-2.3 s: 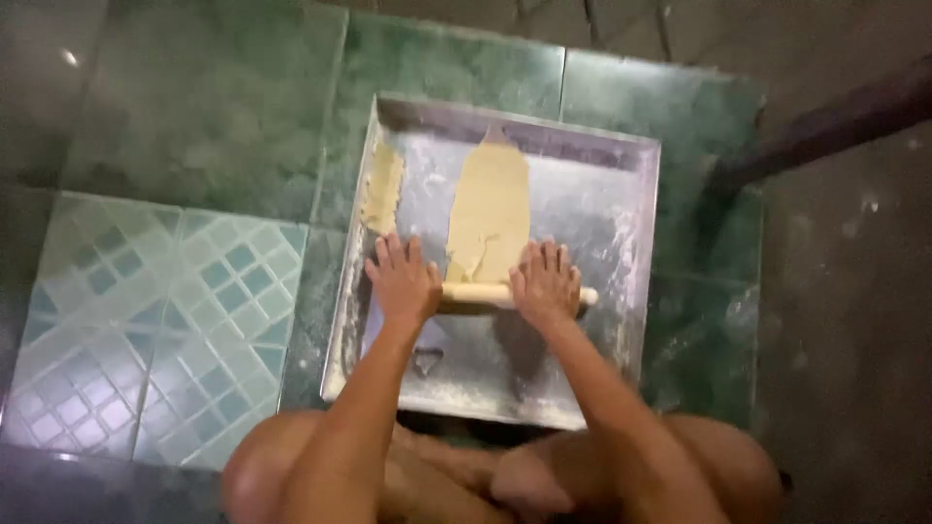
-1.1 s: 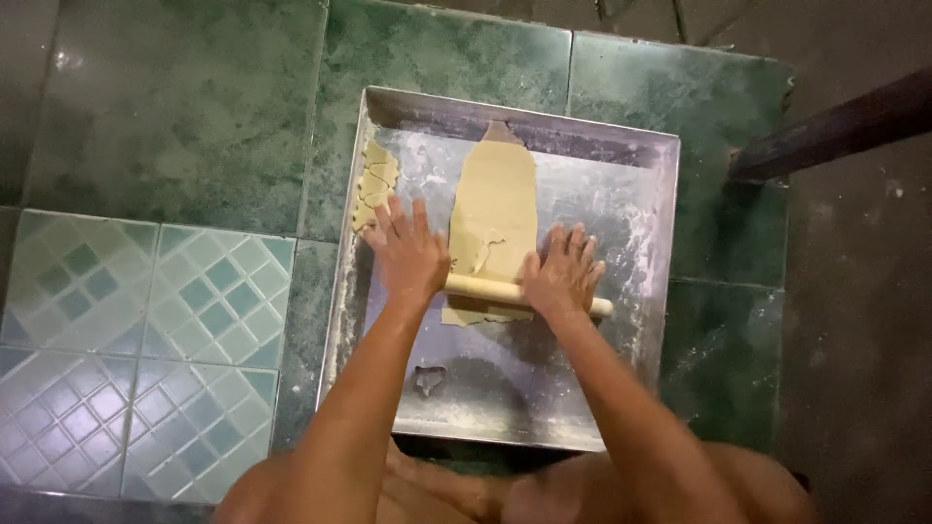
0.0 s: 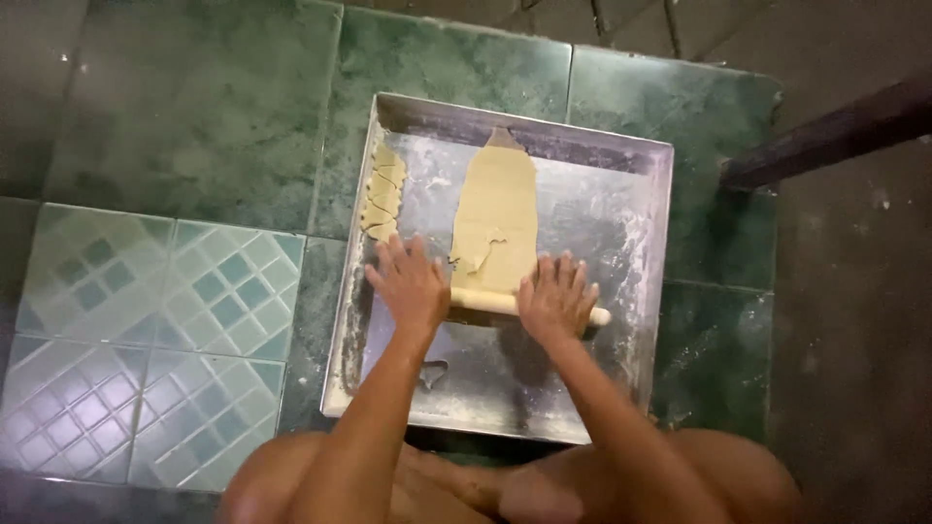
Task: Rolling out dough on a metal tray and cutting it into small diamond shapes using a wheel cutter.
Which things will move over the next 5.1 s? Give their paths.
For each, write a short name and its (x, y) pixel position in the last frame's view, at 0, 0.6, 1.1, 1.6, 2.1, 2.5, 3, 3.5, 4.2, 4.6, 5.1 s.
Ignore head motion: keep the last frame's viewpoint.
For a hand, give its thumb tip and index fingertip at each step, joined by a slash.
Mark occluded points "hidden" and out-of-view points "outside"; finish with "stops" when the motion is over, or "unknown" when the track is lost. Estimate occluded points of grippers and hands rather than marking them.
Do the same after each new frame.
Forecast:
wooden rolling pin: (495, 301) (500, 309) (506, 284) (511, 276) (508, 277) (507, 280) (510, 258) (512, 249) (514, 238) (515, 234) (512, 248)
long sheet of dough: (494, 230) (498, 240) (494, 245) (495, 238) (496, 245) stops
left hand: (438, 261)/(416, 235) (462, 289)/(431, 268) (465, 233)/(441, 209) (464, 223)/(439, 196) (471, 238)/(447, 213) (465, 249)/(447, 229) (469, 211)/(452, 188) (471, 194)/(453, 174) (474, 170)/(461, 154) (475, 163)/(464, 152) (470, 200)/(452, 181)
right hand: (527, 279)/(545, 259) (509, 308)/(528, 282) (518, 253)/(543, 233) (523, 240)/(544, 221) (525, 236)/(544, 228) (518, 265)/(534, 243) (526, 223)/(546, 201) (530, 203)/(549, 183) (536, 185)/(547, 169) (539, 178)/(547, 165) (529, 202)/(542, 187)

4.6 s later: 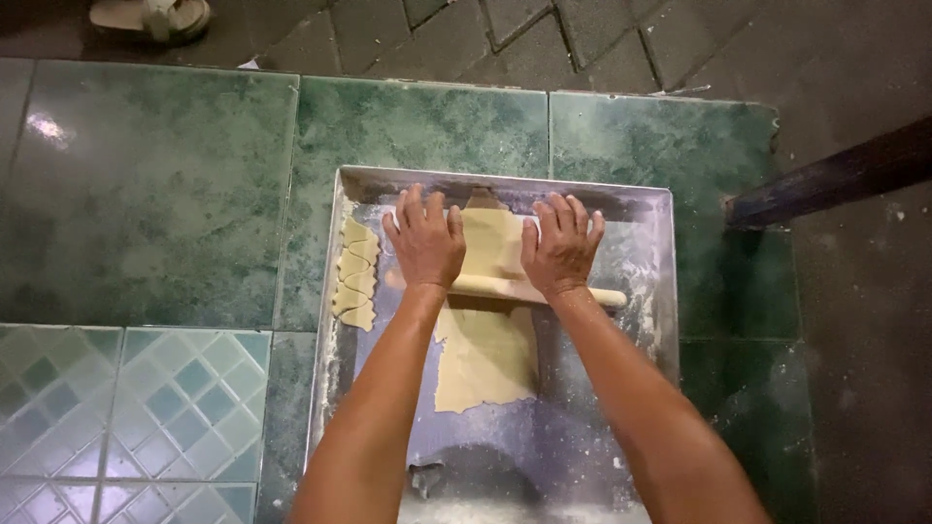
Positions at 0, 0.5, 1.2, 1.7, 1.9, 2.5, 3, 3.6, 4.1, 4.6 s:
wooden rolling pin: (505, 288) (502, 299) (501, 295) (501, 306) (501, 317) (501, 335) (518, 343) (521, 341) (525, 322) (526, 312)
left hand: (453, 210)/(439, 199) (450, 252)/(428, 231) (442, 246)/(426, 228) (444, 282)/(426, 254) (446, 312)/(429, 288) (451, 393)/(434, 364) (445, 368)/(428, 343) (442, 321)/(429, 285) (446, 276)/(428, 246) (454, 261)/(435, 233)
right hand: (528, 221)/(536, 206) (519, 249)/(533, 230) (516, 243)/(528, 225) (515, 274)/(535, 248) (518, 302)/(535, 278) (530, 389)/(538, 352) (539, 374)/(554, 342) (528, 330)/(546, 303) (525, 284)/(551, 256) (523, 263)/(541, 243)

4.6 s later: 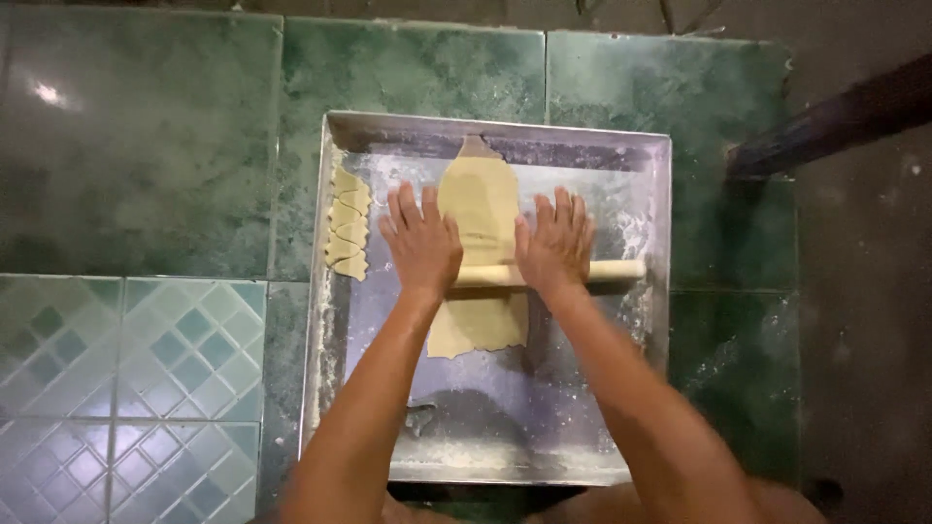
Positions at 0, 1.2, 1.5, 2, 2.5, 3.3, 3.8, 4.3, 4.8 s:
wooden rolling pin: (524, 274) (535, 362) stops
long sheet of dough: (478, 252) (477, 267) (484, 267) (487, 258) (485, 245) (486, 225) (478, 233) (479, 235) (478, 226)
left hand: (449, 218)/(430, 190) (452, 334)/(436, 323) (449, 321)/(436, 317) (460, 341)/(433, 330) (455, 335)/(447, 329) (465, 310)/(462, 292) (463, 305)/(458, 296) (459, 303)/(454, 293) (457, 284)/(451, 285)
right hand: (519, 221)/(538, 200) (519, 360)/(533, 340) (536, 346)/(536, 334) (519, 324)/(523, 318) (536, 321)/(533, 315) (539, 275)/(560, 278) (515, 288)/(541, 284) (507, 292)/(538, 287) (512, 271)/(522, 273)

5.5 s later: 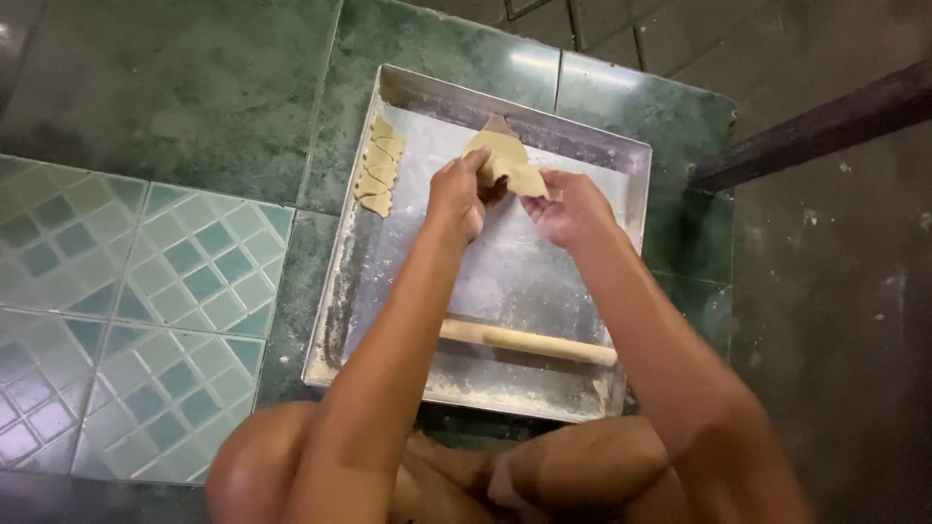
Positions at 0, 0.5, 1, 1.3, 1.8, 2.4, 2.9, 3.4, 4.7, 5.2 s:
wooden rolling pin: (513, 339) (513, 339) (513, 339) (513, 339) (513, 339) (492, 342) (506, 323) (492, 343) stops
long sheet of dough: (501, 154) (497, 218) (499, 241) (503, 273) (506, 280) (500, 285) (500, 285) (500, 285) (495, 275) (503, 271)
left hand: (484, 151)/(482, 158) (468, 285)/(455, 277) (460, 312)/(453, 303) (453, 339)/(445, 334) (457, 351)/(439, 341) (447, 384)/(422, 359) (454, 433)/(438, 418) (454, 357)/(432, 333) (454, 282)/(439, 253) (459, 305)/(436, 279)
right hand: (546, 172)/(544, 175) (519, 296)/(526, 287) (523, 315)/(524, 313) (522, 379)/(517, 365) (519, 361)/(532, 365) (523, 393)/(530, 374) (533, 383)/(546, 370) (512, 373)/(522, 339) (507, 299)/(533, 276) (512, 321)/(534, 295)

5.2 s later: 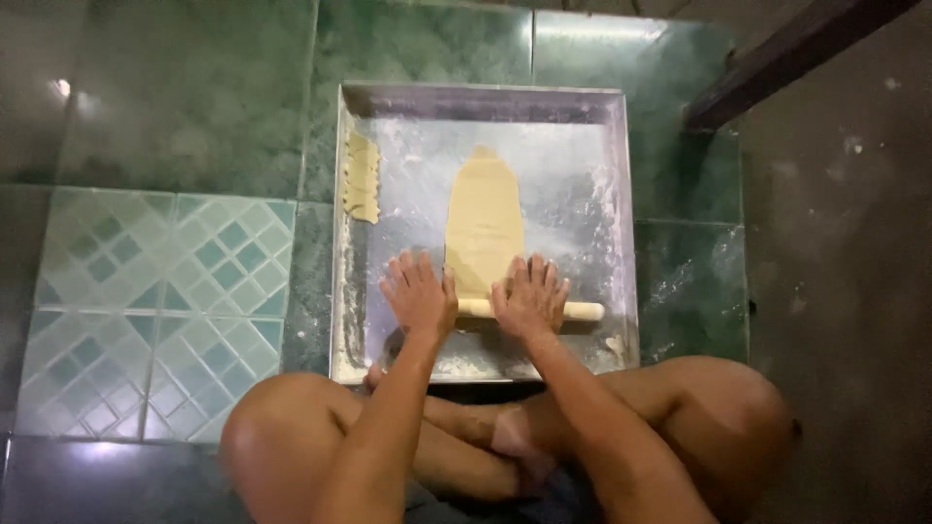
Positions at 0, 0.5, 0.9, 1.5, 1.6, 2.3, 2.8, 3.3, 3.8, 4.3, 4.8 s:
wooden rolling pin: (499, 309) (502, 305) (500, 284) (499, 279) (501, 282) (507, 273) (512, 237) (511, 238) (512, 279) (488, 314) (495, 292)
left hand: (449, 276)/(425, 255) (444, 282)/(418, 265) (441, 245)/(419, 226) (443, 248)/(421, 229) (444, 255)/(423, 239) (470, 289)/(447, 270) (465, 216)/(450, 191) (461, 221)/(447, 197) (464, 295)/(445, 269) (437, 298)/(418, 296) (433, 259)/(414, 244)
right hand: (500, 285)/(519, 259) (509, 293)/(534, 271) (508, 257)/(531, 236) (503, 255)/(526, 235) (504, 263)/(527, 243) (531, 277)/(552, 262) (530, 209)/(552, 187) (529, 213)/(548, 194) (529, 285)/(543, 273) (518, 319)/(524, 297) (540, 255)/(562, 250)

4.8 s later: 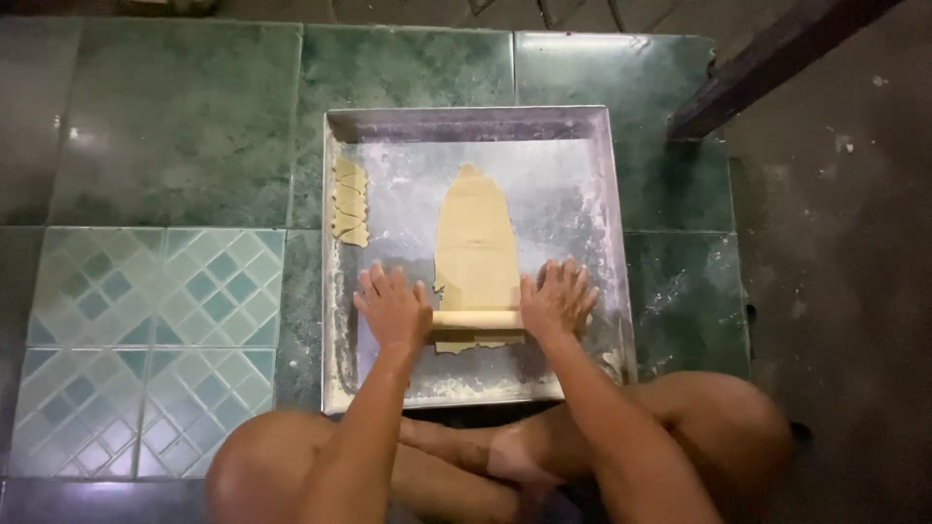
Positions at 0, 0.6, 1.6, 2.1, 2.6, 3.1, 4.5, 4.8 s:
wooden rolling pin: (481, 319) (482, 325) (480, 321) (474, 328) (480, 315) (482, 319) (483, 284) (484, 309)
left hand: (417, 288)/(397, 275) (421, 295)/(395, 278) (422, 275)/(393, 260) (424, 300)/(392, 283) (425, 265)/(394, 252) (430, 289)/(399, 275) (466, 256)/(441, 233) (471, 298)/(448, 277)
right hand: (524, 278)/(547, 271) (522, 286)/(544, 278) (525, 269)/(541, 259) (519, 299)/(547, 286) (524, 259)/(540, 251) (519, 282)/(541, 267) (483, 252)/(504, 225) (485, 296)/(502, 270)

